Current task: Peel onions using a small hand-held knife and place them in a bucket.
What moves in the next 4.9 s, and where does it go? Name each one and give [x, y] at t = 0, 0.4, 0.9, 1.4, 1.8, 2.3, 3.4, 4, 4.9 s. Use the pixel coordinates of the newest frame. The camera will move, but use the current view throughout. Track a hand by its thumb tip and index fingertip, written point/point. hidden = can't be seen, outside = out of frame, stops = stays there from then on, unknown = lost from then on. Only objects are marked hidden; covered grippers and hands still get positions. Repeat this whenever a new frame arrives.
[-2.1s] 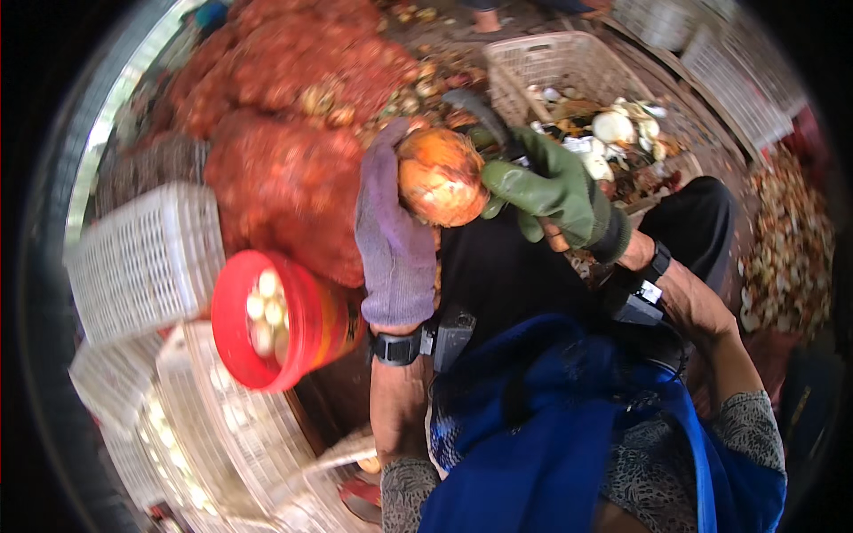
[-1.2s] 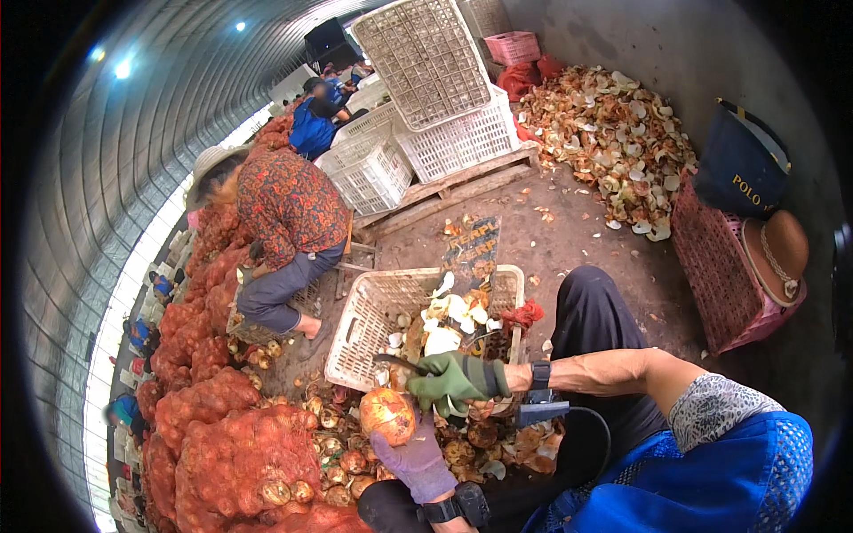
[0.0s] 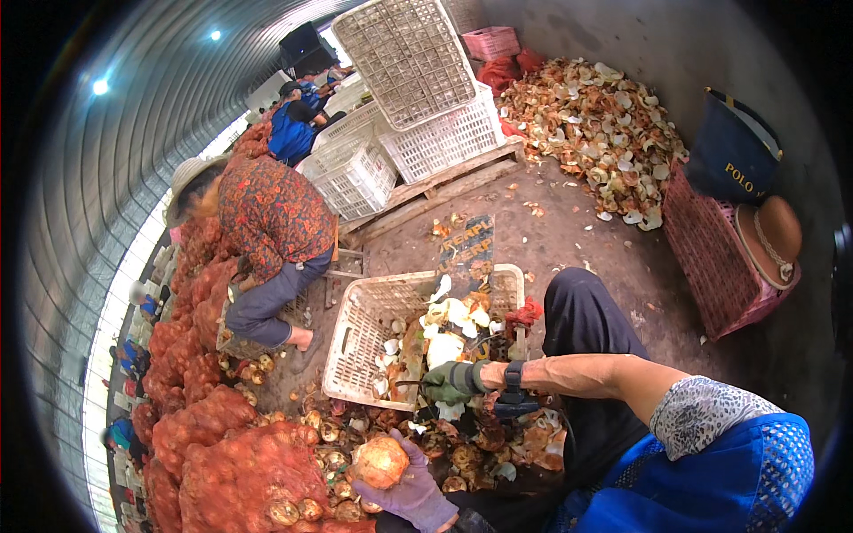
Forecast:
large yellow onion: [380, 462] [382, 463] [374, 466] [379, 447] [379, 448] [392, 435] [416, 426] [394, 429] [388, 448]
small curved knife: [418, 382] [443, 423] [425, 360] [423, 293] [386, 404] [401, 436] [395, 376] [395, 385] [413, 432]
left hand: [351, 480]/[359, 445] [344, 475]/[353, 434] [344, 490]/[356, 442] [357, 466]/[363, 427] [377, 462]/[352, 431] [397, 447]/[369, 419] [440, 422]/[382, 406] [387, 453]/[372, 417] [417, 446]/[345, 440]
right hand: [427, 390]/[431, 387] [461, 417]/[454, 412] [440, 364]/[430, 362] [432, 301]/[424, 290] [407, 414]/[389, 402] [432, 405]/[416, 393] [408, 381]/[419, 391] [409, 398]/[417, 411] [455, 427]/[452, 415]

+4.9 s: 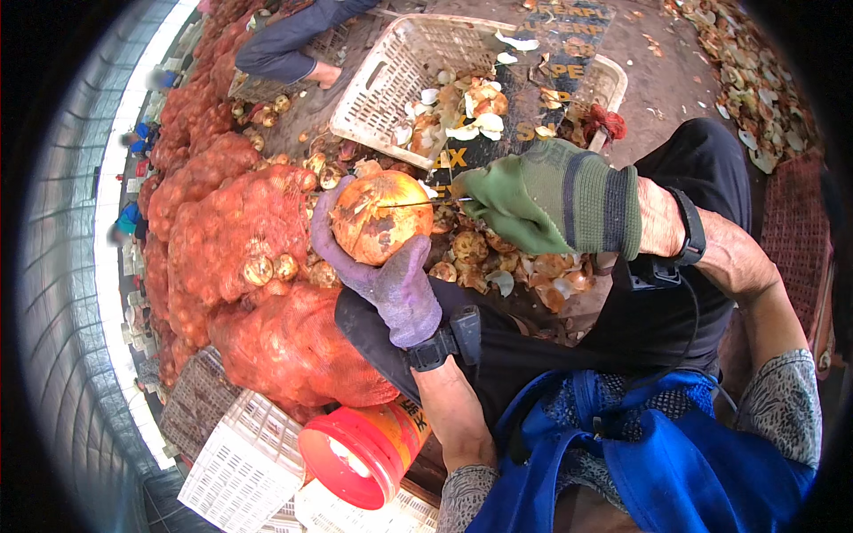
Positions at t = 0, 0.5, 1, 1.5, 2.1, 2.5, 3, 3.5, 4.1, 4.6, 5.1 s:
large yellow onion: [381, 217] [388, 226] [401, 205] [402, 210] [395, 221] [418, 212] [450, 210] [446, 207] [463, 183] [431, 191] [432, 199]
small curved knife: [424, 203] [438, 202] [443, 180] [440, 187] [432, 193] [432, 160] [453, 123] [441, 134] [450, 85] [468, 29] [427, 167]
left hand: [424, 227]/[325, 194] [388, 253]/[350, 181] [374, 217]/[370, 176] [359, 220]/[378, 177] [349, 228]/[377, 177] [373, 209]/[403, 174] [394, 205]/[428, 163] [408, 190]/[430, 163] [508, 188]/[429, 141] [420, 209]/[409, 168] [437, 211]/[396, 171]
right hand: [485, 217]/[488, 198] [507, 201]/[499, 178] [497, 196]/[496, 173] [495, 205]/[492, 183] [473, 212]/[482, 216] [454, 189]/[463, 174] [474, 154]/[479, 166] [451, 170]/[457, 157] [468, 133]/[450, 132] [454, 59]/[452, 57] [460, 177]/[460, 176]

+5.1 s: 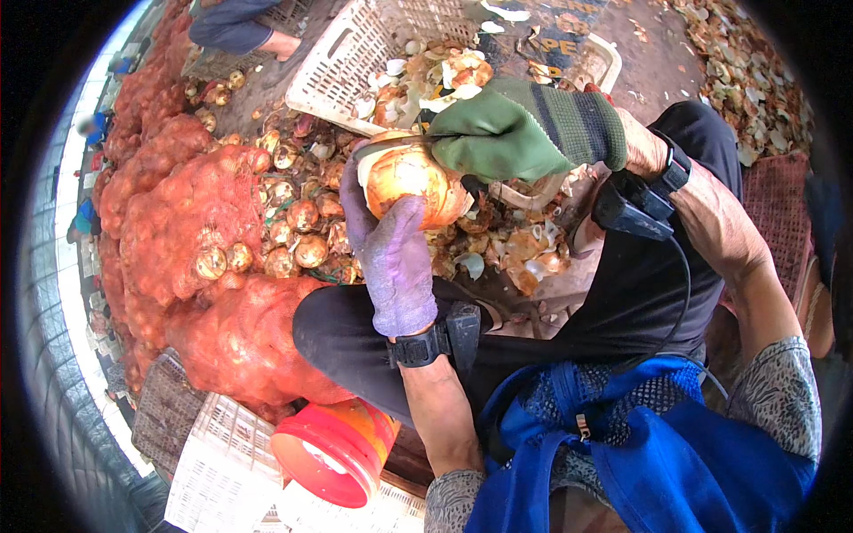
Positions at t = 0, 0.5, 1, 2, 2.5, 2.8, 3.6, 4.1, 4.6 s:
large yellow onion: [411, 180] [369, 195] [394, 185] [439, 183] [399, 172] [408, 172] [428, 164] [427, 165] [434, 181]
small curved knife: [407, 141] [417, 154] [427, 165] [444, 135] [449, 171] [448, 180] [453, 140] [451, 158] [484, 146]
left hand: [419, 194]/[366, 146] [330, 205]/[355, 149] [360, 196]/[373, 141] [433, 191]/[405, 134] [459, 172]/[346, 138] [461, 179]/[351, 135] [477, 168]/[380, 128] [479, 166]/[377, 134] [454, 187]/[380, 127]
right hand: [448, 155]/[444, 152] [499, 164]/[488, 148] [490, 160]/[474, 126] [505, 139]/[482, 104] [521, 164]/[477, 123] [520, 165]/[470, 122] [495, 162]/[497, 160] [514, 167]/[512, 142] [537, 154]/[524, 149]

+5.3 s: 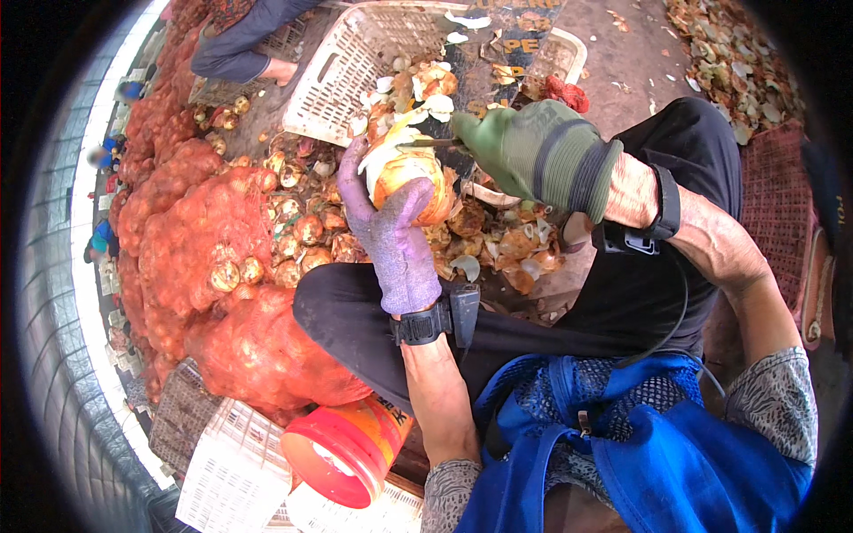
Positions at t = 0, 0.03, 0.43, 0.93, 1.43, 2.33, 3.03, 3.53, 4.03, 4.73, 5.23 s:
large yellow onion: [407, 184] [406, 184] [404, 185] [458, 182] [413, 172] [403, 170] [434, 160] [434, 156] [427, 166] [381, 181] [373, 178]
small curved knife: [435, 143] [436, 140] [422, 126] [436, 99] [445, 38] [429, 122] [453, 161] [451, 145] [454, 96] [381, 81] [361, 107]
left hand: [425, 179]/[362, 135] [426, 179]/[361, 136] [419, 187]/[359, 139] [482, 195]/[413, 122] [410, 193]/[374, 130] [454, 162]/[361, 144] [468, 165]/[402, 127] [465, 158]/[394, 128] [462, 172]/[390, 142] [364, 182]/[357, 149] [336, 192]/[351, 147]
right hand: [488, 153]/[485, 127] [485, 154]/[483, 130] [448, 146]/[465, 167] [443, 131]/[455, 121] [432, 50]/[455, 48] [437, 136]/[436, 130] [502, 167]/[495, 148] [467, 159]/[474, 154] [455, 110]/[468, 132] [390, 97]/[404, 98] [387, 137]/[389, 138]

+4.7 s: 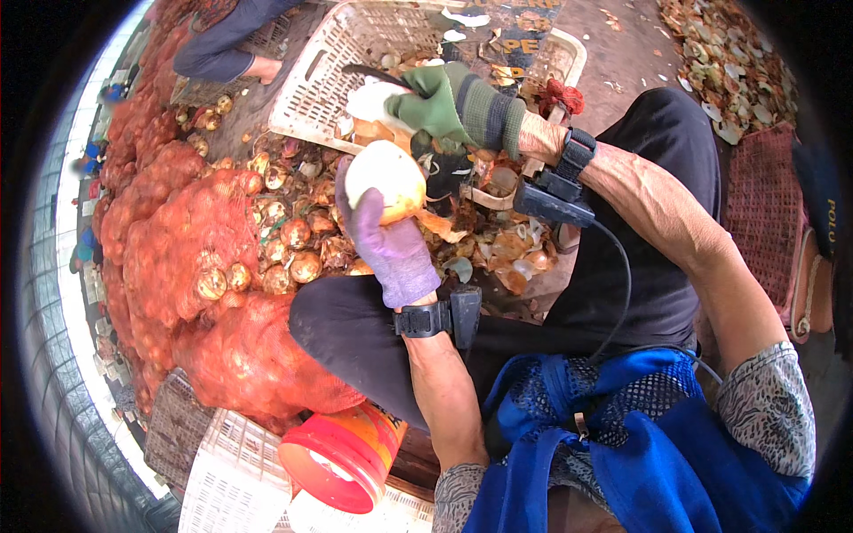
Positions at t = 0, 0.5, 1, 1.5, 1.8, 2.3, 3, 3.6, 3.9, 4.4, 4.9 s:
large yellow onion: [385, 183] [378, 180] [369, 181] [346, 173] [348, 154] [312, 178] [376, 154] [419, 166] [417, 166] [409, 174] [405, 125]
small curved knife: [384, 77] [366, 105] [388, 135] [366, 120] [367, 106] [380, 102] [401, 97] [449, 167] [438, 163] [441, 137] [428, 108]
left hand: [370, 185]/[358, 148] [341, 195]/[354, 146] [309, 199]/[343, 140] [277, 188]/[318, 134] [291, 159]/[317, 125] [261, 195]/[291, 143] [396, 150]/[337, 123] [451, 171]/[387, 133] [449, 167]/[385, 134] [448, 175]/[377, 151] [418, 167]/[358, 148]
right hand: [394, 94]/[406, 96] [394, 138]/[394, 137] [423, 142]/[422, 128] [406, 130]/[395, 113] [402, 134]/[376, 103] [381, 104]/[392, 80] [404, 130]/[399, 126] [489, 189]/[487, 172] [477, 179]/[472, 158] [440, 149]/[457, 158] [445, 136]/[434, 140]

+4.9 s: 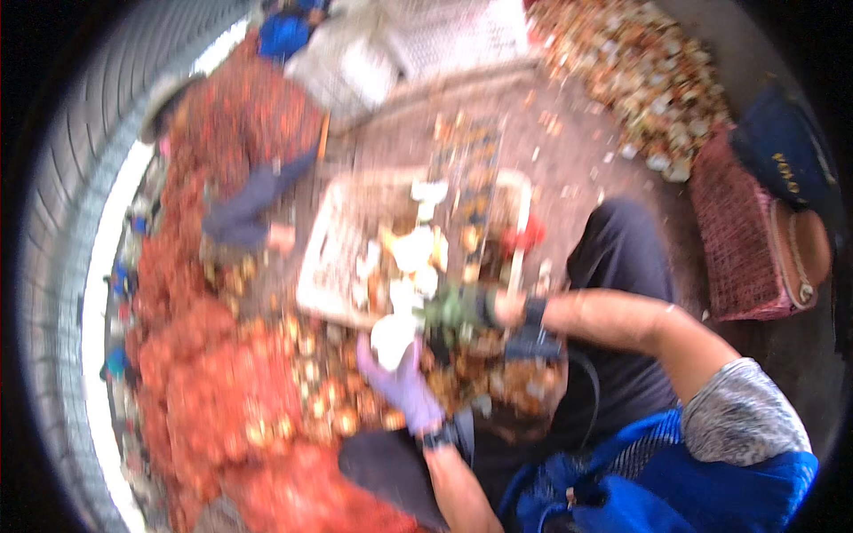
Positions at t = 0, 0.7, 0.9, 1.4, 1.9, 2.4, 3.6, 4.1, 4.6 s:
large yellow onion: [393, 338] [366, 384] [372, 383] [382, 382] [411, 374] [427, 370] [418, 360] [419, 366] [415, 357]
small curved knife: [409, 316] [385, 288] [363, 292] [374, 332] [409, 358] [414, 361] [427, 348] [417, 327] [432, 293]
left hand: [410, 369]/[365, 361] [349, 391]/[351, 368] [365, 387]/[354, 370] [409, 374]/[338, 350] [443, 372]/[376, 348] [463, 373]/[401, 345] [439, 351]/[388, 345] [447, 363]/[393, 346] [433, 365]/[388, 334]
right hand: [424, 340]/[418, 343] [386, 294]/[399, 288] [366, 303]/[376, 298] [378, 337]/[370, 332] [423, 370]/[392, 355] [440, 361]/[406, 355] [458, 356]/[441, 335] [426, 336]/[426, 337] [425, 306]/[433, 313]

